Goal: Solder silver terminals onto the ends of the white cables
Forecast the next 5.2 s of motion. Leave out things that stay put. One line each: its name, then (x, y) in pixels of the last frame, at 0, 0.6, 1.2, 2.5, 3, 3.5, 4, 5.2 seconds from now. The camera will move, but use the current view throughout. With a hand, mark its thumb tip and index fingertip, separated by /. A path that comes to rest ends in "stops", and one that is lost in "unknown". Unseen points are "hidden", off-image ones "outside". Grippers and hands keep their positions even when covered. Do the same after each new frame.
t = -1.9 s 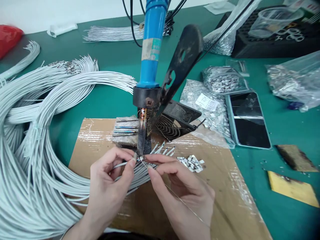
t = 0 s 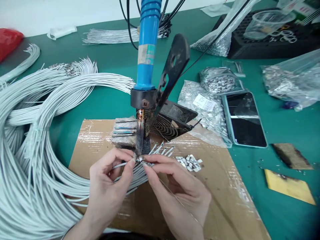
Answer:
thin solder wire: (173, 195) (172, 194) (176, 200) (177, 209) (194, 215) outside hidden outside
white cable: (120, 165) (120, 166) (120, 178) (123, 199) (140, 186) (146, 207) outside outside
white cable: hidden hidden hidden hidden (124, 203) (124, 203) (142, 235) (129, 216)
small silver terminal: (140, 159) (140, 160) (142, 167) (143, 180) (157, 180) (172, 208) outside hidden
left hand: (131, 159)/(133, 167) (132, 159)/(133, 167) (134, 167)/(135, 176) (135, 180)/(136, 188) (125, 188)/(129, 186) (110, 232)/(114, 239) (144, 228)/(140, 239) (146, 207)/(143, 220)
right hand: (147, 165)/(146, 174) (148, 167)/(148, 179) (150, 164)/(145, 168) (147, 173)/(143, 181) (161, 175)/(157, 182) (178, 209)/(176, 220) unknown

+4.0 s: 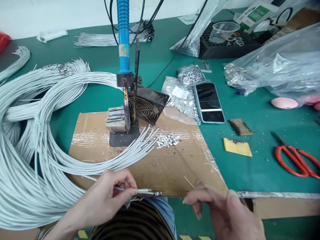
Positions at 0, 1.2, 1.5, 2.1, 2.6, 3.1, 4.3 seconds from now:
red-handled scissors: (292, 157) (292, 157) (292, 157) (292, 157) (292, 157) (292, 157) (217, 167)
white cable: (144, 193) (140, 187) stops
white cable: (135, 191) (123, 173) (124, 175) (121, 180) (121, 180) (126, 171) (127, 175)
left hand: (136, 186)/(134, 195) (136, 166)/(135, 177) (134, 170)/(134, 183) (136, 173)/(133, 186) (134, 168)/(131, 184) (136, 164)/(132, 170) (133, 168)/(132, 176)

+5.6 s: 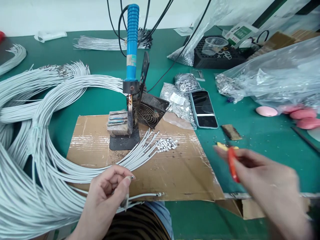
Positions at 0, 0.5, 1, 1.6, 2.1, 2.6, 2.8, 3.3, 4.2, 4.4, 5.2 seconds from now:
thin solder wire: hidden hidden (146, 182) (162, 187) (165, 188) (157, 191) (156, 191) (175, 191) (203, 192) (204, 182) (165, 177)
white cable: (126, 180) (124, 175) (126, 176) (126, 174) (122, 182) (128, 176) (128, 174) (127, 175) (125, 169) (126, 168) (119, 173)
small silver terminal: hidden hidden hidden hidden hidden hidden hidden hidden hidden (167, 163) (136, 168)
left hand: (136, 174)/(131, 180) (130, 168)/(128, 172) (133, 169)/(131, 173) (132, 165)/(133, 170) (135, 167)/(134, 174) (134, 166)/(132, 176) (135, 162)/(131, 172) (141, 169)/(131, 178) (139, 161)/(131, 169) (139, 161)/(131, 168) (134, 164)/(130, 169)

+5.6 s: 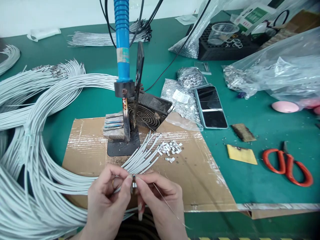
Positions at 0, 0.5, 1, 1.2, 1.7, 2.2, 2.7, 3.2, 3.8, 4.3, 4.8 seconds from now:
thin solder wire: (166, 202) (182, 192) (173, 193) (172, 192) (171, 192) (164, 185) (166, 181) (165, 170) (160, 165) stops
white cable: (118, 189) (118, 185) (117, 188) (117, 187) (118, 182) (113, 169) (112, 160) (112, 154) stops
small silver terminal: (134, 183) (151, 177) (137, 180) (137, 180) (137, 175) (130, 160) (130, 150) (129, 145) stops
left hand: (135, 176)/(128, 183) (137, 179)/(127, 184) (138, 180)/(131, 186) (138, 180)/(132, 185) (137, 176)/(131, 182) (129, 162)/(125, 166) (129, 151)/(124, 157) (128, 145)/(125, 151) (128, 144)/(124, 150) (127, 145)/(123, 150) (125, 145)/(122, 150)
right hand: (135, 178)/(131, 185) (149, 175)/(146, 174) (138, 175)/(135, 177) (137, 177)/(134, 175) (142, 169)/(134, 169) (152, 161)/(150, 170) (144, 157)/(146, 169) (141, 149)/(146, 161) stops

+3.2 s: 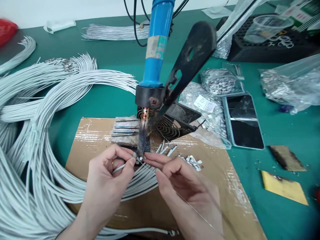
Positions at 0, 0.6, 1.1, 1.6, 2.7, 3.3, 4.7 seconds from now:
thin solder wire: (189, 205) (182, 197) (182, 196) (182, 197) stops
left hand: (139, 160)/(135, 166) (138, 158)/(133, 164) (138, 158)/(133, 164) (135, 157)/(132, 164) (137, 159)/(133, 164) (133, 156)/(132, 164) (134, 157)/(132, 165)
right hand: (155, 168)/(161, 185) (156, 165)/(161, 183) (156, 165)/(160, 184) (155, 165)/(159, 182) (154, 165)/(159, 183) (153, 166)/(158, 181) (151, 165)/(155, 178)

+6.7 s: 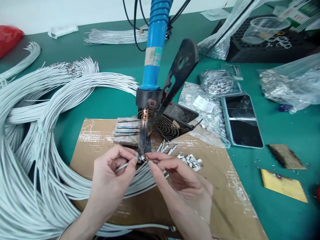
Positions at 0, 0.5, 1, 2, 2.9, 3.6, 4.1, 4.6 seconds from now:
thin solder wire: (181, 195) (177, 205) (186, 222) outside (223, 232) outside outside outside
white cable: (122, 167) (121, 176) (123, 217) (138, 227) (138, 227) hidden hidden hidden
small silver terminal: (142, 158) (142, 165) (148, 197) (160, 213) (160, 213) hidden hidden hidden
left hand: (136, 157)/(135, 163) (141, 166)/(136, 172) (143, 201)/(142, 209) outside (161, 218)/(153, 226) (171, 223)/(162, 230) (167, 218)/(155, 233) (172, 223)/(159, 232)
right hand: (151, 161)/(154, 174) (166, 161)/(166, 167) (155, 178)/(153, 199) (218, 205)/(195, 209) (174, 198)/(169, 196) (196, 200)/(181, 199) (167, 217)/(160, 216) (165, 218)/(162, 218)

